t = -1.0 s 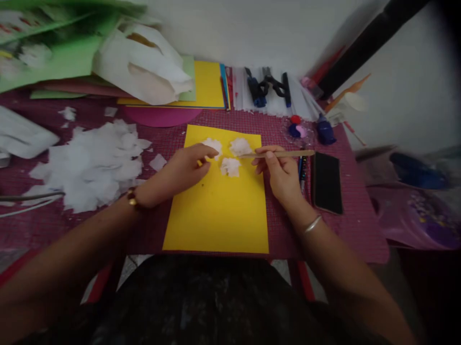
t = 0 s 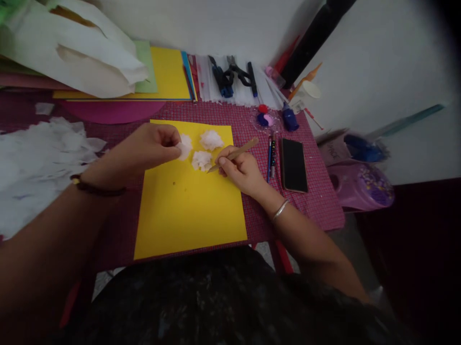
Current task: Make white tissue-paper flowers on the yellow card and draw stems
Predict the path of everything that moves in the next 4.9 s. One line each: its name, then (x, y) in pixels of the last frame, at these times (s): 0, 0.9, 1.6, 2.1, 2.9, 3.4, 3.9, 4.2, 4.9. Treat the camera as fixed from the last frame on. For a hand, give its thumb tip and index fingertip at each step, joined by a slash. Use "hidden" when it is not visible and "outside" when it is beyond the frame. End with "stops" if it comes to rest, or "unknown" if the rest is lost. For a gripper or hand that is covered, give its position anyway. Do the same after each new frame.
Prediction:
wooden stick: (234, 154) (234, 158) (225, 158) (238, 152) (213, 188) (229, 170) (236, 149) (239, 148) (242, 145)
white tissue square: (182, 149) (185, 160) (189, 161) (202, 158) (201, 158) (202, 157) hidden hidden hidden
white tissue square: (95, 193) (95, 193) (95, 193) (95, 193) (95, 193) (95, 193) (95, 193) (102, 195) (193, 163)
left hand: (179, 152)/(175, 152) (186, 162)/(183, 159) (186, 164)/(184, 163) (196, 163)/(195, 163) (192, 155)/(193, 158) (194, 156)/(194, 158) (99, 176)/(99, 175) (105, 196)/(93, 198) (195, 168)/(188, 163)
right hand: (217, 158)/(218, 168) (217, 158)/(210, 164) (209, 158)/(203, 163) (222, 150)/(213, 157) (206, 179)/(201, 182) (210, 169)/(203, 172) (225, 144)/(225, 152) (224, 143)/(224, 151) (226, 141)/(229, 151)

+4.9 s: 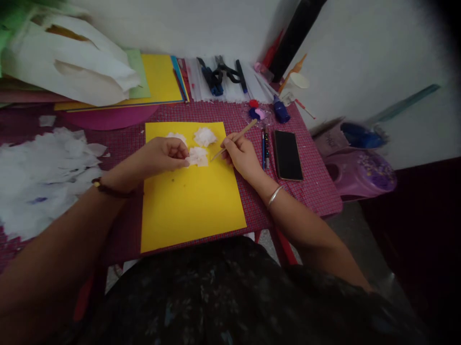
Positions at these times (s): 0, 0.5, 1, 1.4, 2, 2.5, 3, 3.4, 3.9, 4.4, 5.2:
wooden stick: (235, 139) (226, 140) (230, 139) (232, 140) (223, 150) (229, 145) (232, 143) (228, 146) (225, 148) (225, 151) (230, 144)
white tissue square: (189, 160) (186, 165) (205, 162) (202, 153) (195, 150) (199, 151) (199, 151) (200, 149) (199, 149) hidden hidden
left hand: (191, 164)/(184, 160) (186, 165)/(181, 166) (200, 162)/(198, 165) (196, 158)/(194, 160) (183, 145)/(185, 146) (194, 147)/(193, 148) (199, 155)/(197, 156) (197, 153)/(194, 156) (196, 155)/(191, 157) (181, 128)/(178, 126) (87, 146)/(95, 143)
right hand: (219, 136)/(223, 146) (208, 134)/(215, 146) (211, 134)/(216, 143) (213, 134)/(218, 146) (209, 152)/(207, 159) (212, 147)/(214, 156) (214, 143)/(217, 153) (210, 147)/(212, 158) (210, 150)/(209, 159) (210, 151)/(206, 155) (207, 144)/(215, 152)

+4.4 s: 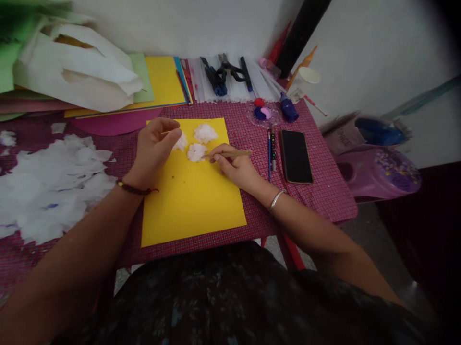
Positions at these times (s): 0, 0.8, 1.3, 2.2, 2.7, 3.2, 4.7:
white tissue square: hidden (105, 157) (129, 149) (184, 162) (196, 159) (197, 152) hidden
left hand: (182, 132)/(180, 130) (92, 152)/(100, 148) (132, 150)/(124, 152) (183, 162)/(182, 165) (194, 162)/(190, 162) (194, 157)/(190, 156) (102, 190)/(113, 177)

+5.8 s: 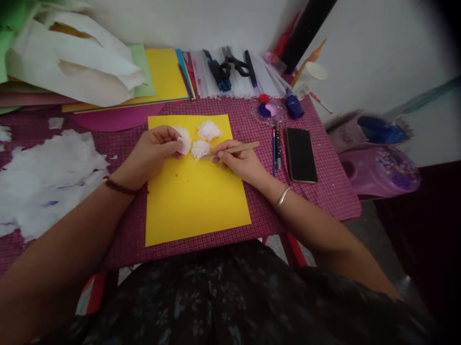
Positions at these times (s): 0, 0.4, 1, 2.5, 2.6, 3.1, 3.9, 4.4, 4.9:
white tissue square: (183, 147) (197, 155) (202, 149) hidden hidden hidden hidden hidden hidden
white tissue square: hidden hidden hidden (112, 188) (111, 187) (142, 182) (192, 174) (191, 168) (173, 151)
left hand: (183, 147)/(179, 143) (195, 161)/(197, 151) (199, 161)/(201, 148) (107, 191)/(115, 183) (110, 194)/(120, 184) unknown
right hand: (213, 152)/(212, 155) (216, 146)/(214, 148) (213, 153)/(212, 156) (212, 151)/(218, 157) (212, 151)/(217, 158) (214, 149)/(218, 156) (216, 143)/(220, 153) (216, 142)/(220, 153) (214, 153)/(215, 156)

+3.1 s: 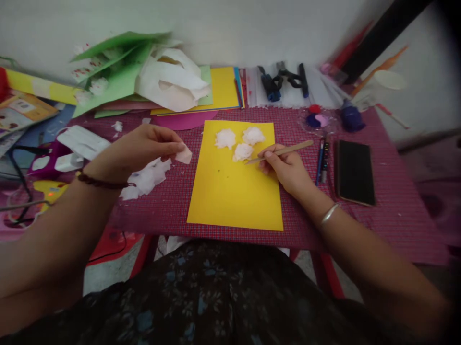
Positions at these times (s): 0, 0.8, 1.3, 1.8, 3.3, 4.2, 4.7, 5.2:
wooden stick: (280, 152) (281, 150) (281, 151) (274, 154) (261, 168) (271, 160) stops
white tissue square: (192, 171) (232, 171) (232, 165) (220, 149) (244, 148) hidden hidden hidden
white tissue square: hidden (235, 175) (234, 173) (234, 173) (234, 173) (231, 169) (234, 158) (243, 152)
right hand: (258, 150)/(260, 158) (260, 145)/(262, 155) (260, 145)/(262, 155) (257, 154)/(256, 157) (254, 166)/(245, 167) (255, 159)/(252, 164) (256, 156)/(249, 156) (257, 158)/(250, 158)

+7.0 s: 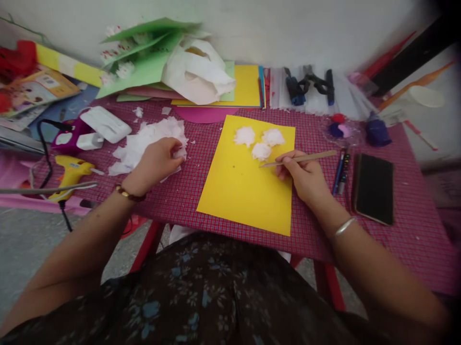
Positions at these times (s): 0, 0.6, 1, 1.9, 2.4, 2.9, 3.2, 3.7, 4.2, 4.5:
wooden stick: (298, 159) (298, 159) (298, 158) (304, 153) (298, 153) (302, 152) (300, 155) (271, 178) (314, 152) (303, 155)
white tissue square: hidden hidden (185, 150) (247, 149) (256, 152) (263, 154) (265, 151) (260, 148) hidden hidden
small clump of white tissue squares: (179, 153) (171, 148) (188, 156) hidden hidden (202, 155) stops
left hand: (184, 159)/(182, 152) (171, 145)/(167, 147) (187, 146)/(183, 144) (250, 144)/(241, 145) (253, 154)/(249, 153) (259, 159)/(262, 158) (259, 157)/(262, 155) (251, 148)/(252, 147) (197, 129)/(193, 130) (194, 158)/(199, 159)
right hand: (278, 155)/(279, 162) (276, 155)/(278, 162) (276, 156)/(277, 162) (285, 150)/(285, 156) (280, 147)/(278, 151) (286, 146)/(285, 150) (281, 150)/(281, 155) (270, 174)/(260, 176) (301, 142)/(296, 155) (295, 145)/(291, 158)

